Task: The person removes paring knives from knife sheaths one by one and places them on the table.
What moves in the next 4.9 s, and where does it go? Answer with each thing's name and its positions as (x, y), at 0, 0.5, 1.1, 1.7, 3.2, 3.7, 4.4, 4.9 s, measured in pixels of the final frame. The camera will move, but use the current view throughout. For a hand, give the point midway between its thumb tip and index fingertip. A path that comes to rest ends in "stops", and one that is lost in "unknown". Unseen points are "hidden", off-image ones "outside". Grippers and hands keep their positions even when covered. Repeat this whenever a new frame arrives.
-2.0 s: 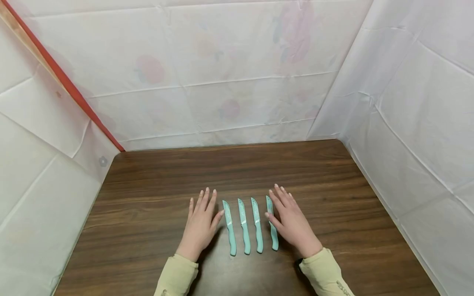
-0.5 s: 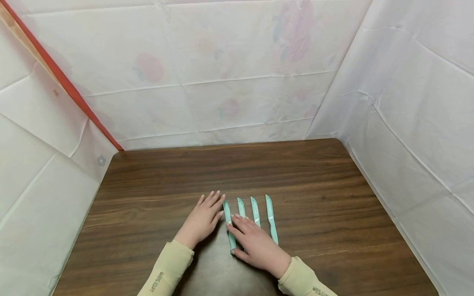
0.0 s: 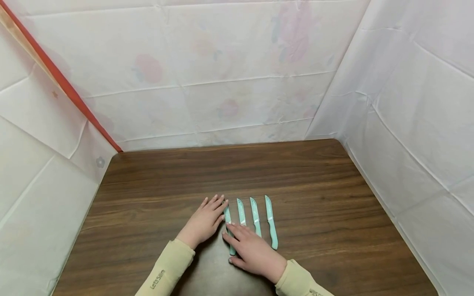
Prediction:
mint green paring knife: (229, 226) (229, 226) (230, 226) (230, 226) (232, 223) (234, 222) (237, 220) (238, 220)
right hand: (219, 248) (220, 249) (220, 248) (221, 245) (224, 240) (228, 240) (234, 237) (236, 236)

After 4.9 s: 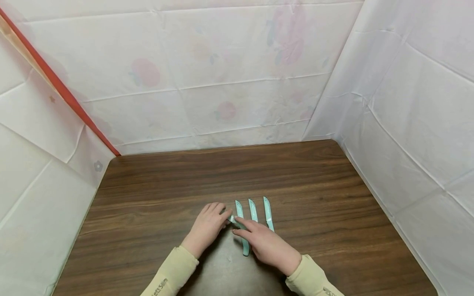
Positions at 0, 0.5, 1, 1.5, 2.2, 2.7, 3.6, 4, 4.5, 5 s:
left hand: (223, 219) (224, 219) (226, 218) (227, 218) (230, 221) stops
right hand: (235, 238) (234, 233) (234, 230) (235, 227) (236, 225) (239, 222) stops

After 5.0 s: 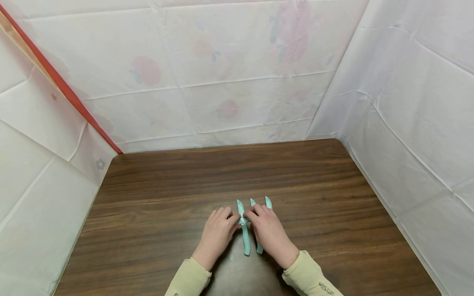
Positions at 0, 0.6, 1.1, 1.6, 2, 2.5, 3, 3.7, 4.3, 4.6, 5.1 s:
mint green paring knife: (244, 220) (244, 221) (246, 221) (247, 220) (248, 219) (251, 219) (254, 218) (255, 218) (259, 217) (260, 216) (262, 213)
mint green knife sheath: (236, 220) (236, 221) (236, 221) (236, 221) (236, 221) (235, 222) (234, 222) (232, 221) (230, 221) stops
left hand: (234, 223) (233, 223) (233, 223) (233, 223) (233, 224) (232, 224) (232, 224) (231, 224) (225, 223) stops
right hand: (242, 220) (242, 220) (244, 219) (245, 218) (245, 219) (247, 219) (248, 218) (250, 218) (256, 216) (257, 215) (260, 214)

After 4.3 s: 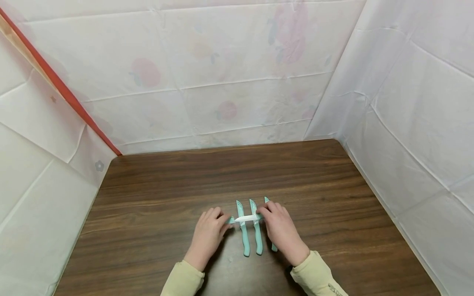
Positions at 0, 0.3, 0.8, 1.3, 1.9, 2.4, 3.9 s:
right hand: (255, 217) (256, 216) (259, 215) (258, 214) (255, 212) (249, 217) (243, 222)

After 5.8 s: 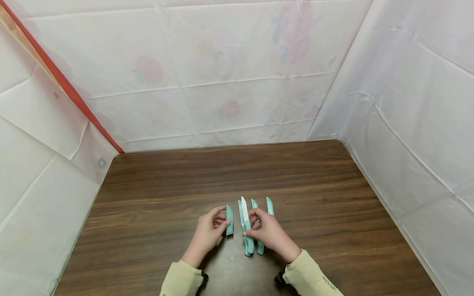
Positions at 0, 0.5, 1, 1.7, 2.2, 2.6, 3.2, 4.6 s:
mint green paring knife: (247, 222) (245, 218) (242, 214) (236, 206) (229, 200) (225, 198) (219, 193) (214, 191)
mint green knife sheath: (230, 220) (228, 219) (226, 219) (222, 214) (217, 209) (213, 206) (209, 199) (204, 195)
left hand: (222, 215) (220, 215) (218, 214) (214, 209) (209, 205) (205, 203) (200, 197) (195, 193)
right hand: (238, 226) (238, 223) (235, 216) (229, 208) (222, 202) (217, 199) (211, 195) (207, 194)

